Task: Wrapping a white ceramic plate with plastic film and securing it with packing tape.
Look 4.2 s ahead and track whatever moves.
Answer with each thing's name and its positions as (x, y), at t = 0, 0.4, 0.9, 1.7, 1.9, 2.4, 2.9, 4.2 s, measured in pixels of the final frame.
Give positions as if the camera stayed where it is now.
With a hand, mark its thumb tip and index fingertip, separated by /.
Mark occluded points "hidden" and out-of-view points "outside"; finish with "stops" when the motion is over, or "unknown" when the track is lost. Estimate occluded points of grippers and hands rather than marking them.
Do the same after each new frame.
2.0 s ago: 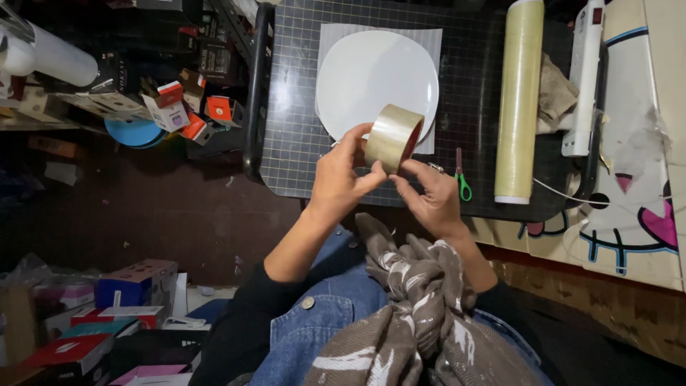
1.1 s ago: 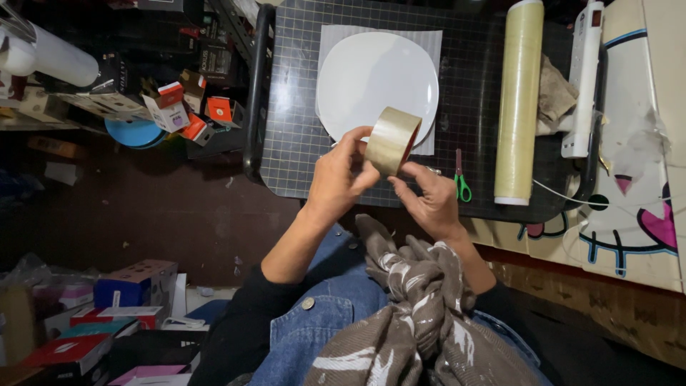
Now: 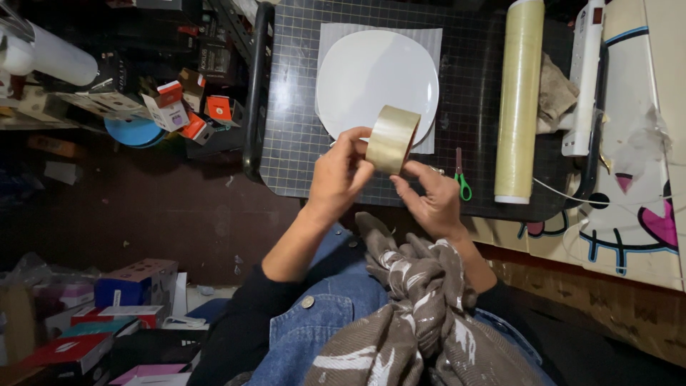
roll of clear packing tape: (393, 139) (393, 140) (392, 141) (399, 150) (400, 151) (404, 151) stops
left hand: (367, 164)/(370, 132) (377, 167)/(370, 132) (364, 161)/(373, 137) (384, 164)/(388, 153) (380, 159)/(389, 149) (382, 163)/(388, 143) (382, 164)/(377, 128) (380, 166)/(360, 153)
right hand: (394, 179)/(398, 167) (391, 179)/(395, 166) (393, 177)/(396, 165) (397, 175)/(406, 155) (398, 173)/(407, 156) (396, 175)/(406, 159) (391, 178)/(402, 162) (390, 178)/(400, 165)

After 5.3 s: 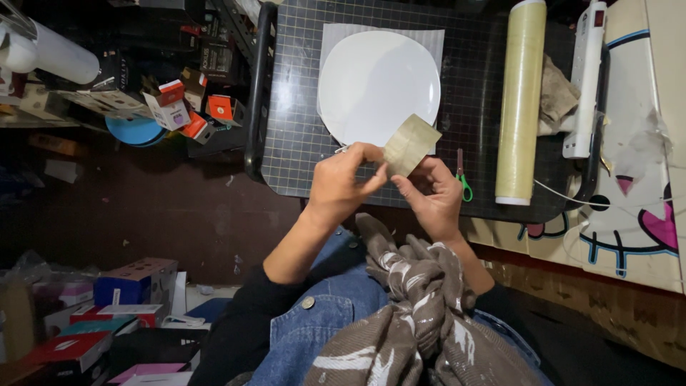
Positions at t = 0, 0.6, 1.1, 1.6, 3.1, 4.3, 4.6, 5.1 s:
roll of clear packing tape: (411, 146) (408, 149) (391, 160) (383, 161) (392, 180) (390, 170) (378, 172) (400, 166)
left hand: (386, 166)/(380, 156) (388, 162)/(383, 144) (379, 162)/(387, 158) (394, 169)/(391, 161) (391, 176)/(394, 170) (364, 169)/(369, 173) (353, 175)/(355, 178) (397, 202)/(368, 153)
right hand: (395, 179)/(406, 164) (400, 174)/(411, 160) (408, 166)/(412, 154) (404, 166)/(404, 164) (405, 170)/(412, 172) (454, 130)/(452, 132) (462, 124)/(458, 128) (407, 149)/(411, 152)

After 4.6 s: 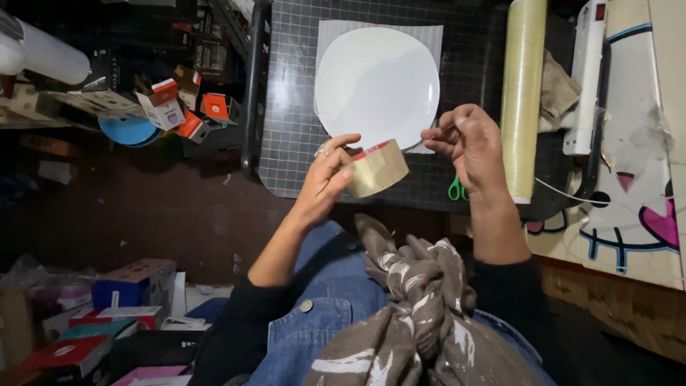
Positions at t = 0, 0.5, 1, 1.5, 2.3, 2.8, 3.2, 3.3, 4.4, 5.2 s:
roll of clear packing tape: (376, 168) (398, 161) (386, 169) (379, 183) (368, 194) (368, 174) (373, 175) stops
green-handled scissors: (457, 187) (457, 187) (457, 187) (457, 187) (457, 187) (457, 187) hidden hidden (461, 173) (459, 167)
left hand: (351, 172)/(352, 174) (395, 198)/(366, 148) (394, 188)/(378, 148) (380, 203)/(383, 155) (372, 226)/(370, 155) (364, 205)/(370, 152) (368, 205)/(363, 171) (376, 200)/(367, 176) (374, 167)/(386, 132) (369, 161)/(390, 131)
right hand: (461, 117)/(457, 121) (405, 144)/(409, 146) (405, 143)/(409, 147) (434, 120)/(434, 127) (473, 102)/(473, 105) (431, 139)/(438, 141) (399, 152)/(405, 154) (402, 148)/(405, 150) (453, 194)/(463, 179) (458, 188)/(467, 171)

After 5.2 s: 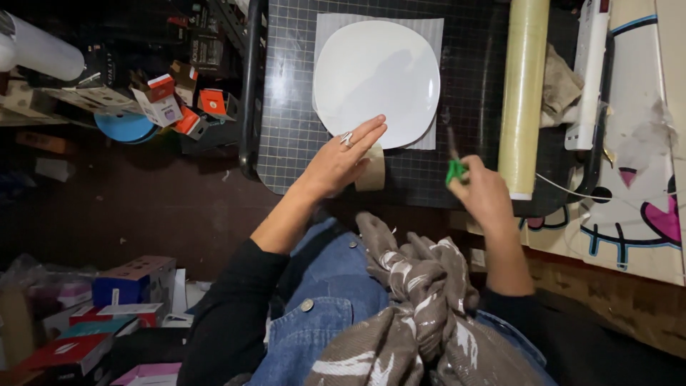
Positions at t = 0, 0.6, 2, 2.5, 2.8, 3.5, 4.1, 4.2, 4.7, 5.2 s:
green-handled scissors: (454, 162) (399, 157) (398, 157) (416, 153) (438, 169) (448, 172) stops
cut piece of clear tape: hidden hidden hidden (370, 130) (363, 117) (360, 112) hidden hidden hidden hidden
left hand: (365, 157)/(385, 126) (363, 152)/(384, 126) (362, 158)/(382, 123) (361, 157)/(379, 119) (362, 161)/(370, 106) (365, 163)/(364, 105) (366, 171)/(368, 113) (365, 171)/(370, 119) (363, 163)/(354, 113) (362, 161)/(337, 108)
right hand: (454, 183)/(463, 167) (413, 178)/(408, 148) (413, 172)/(403, 149) (433, 171)/(429, 147) (449, 186)/(459, 173) (396, 171)/(391, 166) (379, 170)/(380, 164) (378, 173)/(380, 165) (380, 169)/(382, 165) (377, 163)/(386, 152)

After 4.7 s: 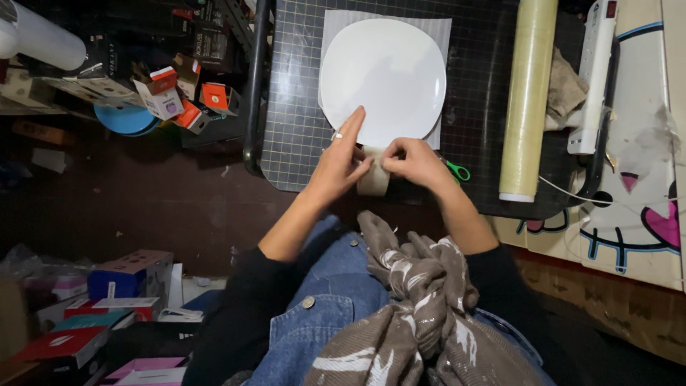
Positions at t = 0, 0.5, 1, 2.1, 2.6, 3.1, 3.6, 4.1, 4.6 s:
roll of clear packing tape: (373, 173) (373, 171) (385, 166) (468, 113) stops
cut piece of clear tape: hidden hidden hidden (397, 172) (403, 173) (401, 175) (404, 172) (440, 127) (437, 110)
left hand: (369, 161)/(362, 110) (367, 159)/(344, 106) (355, 158)/(336, 120) (383, 185)/(401, 179) (394, 196)/(396, 194) (393, 201)/(395, 199) (386, 209)/(394, 200) (350, 160)/(353, 144) (324, 53)/(307, 46)
right hand: (384, 168)/(387, 163) (382, 161)/(390, 151) (399, 162)/(400, 151) (404, 171)/(385, 164) (412, 161)/(395, 144) (406, 175)/(396, 133) (410, 177)/(423, 122) (444, 121)/(478, 80) (445, 104)/(464, 73)

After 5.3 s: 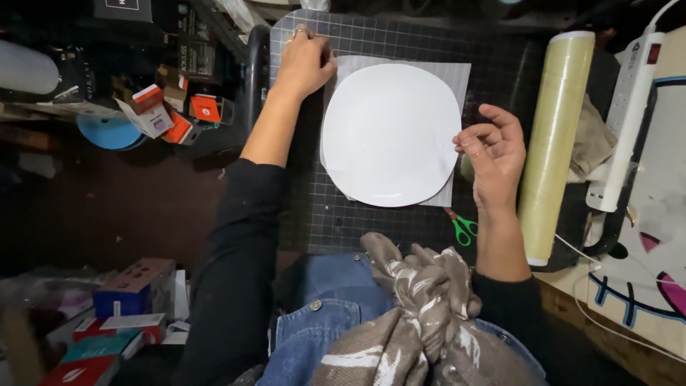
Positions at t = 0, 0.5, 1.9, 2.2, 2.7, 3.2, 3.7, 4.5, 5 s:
cut piece of clear tape: (456, 145) (446, 142) (360, 100) (361, 104) (361, 104) (364, 104) hidden hidden hidden
left hand: (327, 60)/(324, 57) (351, 95)/(354, 89) (355, 125)/(361, 104) (352, 126)/(361, 105) (352, 123)/(361, 104) (353, 126)/(361, 106) (355, 125)/(363, 105) (354, 143)/(359, 112) (355, 138)/(360, 112)
right hand: (464, 138)/(485, 110) (463, 140)/(479, 119) (353, 108)/(363, 107) (357, 112)/(366, 113) (355, 116)/(370, 116) (357, 118)/(367, 110) (355, 146)/(363, 110) (368, 109)/(360, 85) (367, 67)/(366, 68)

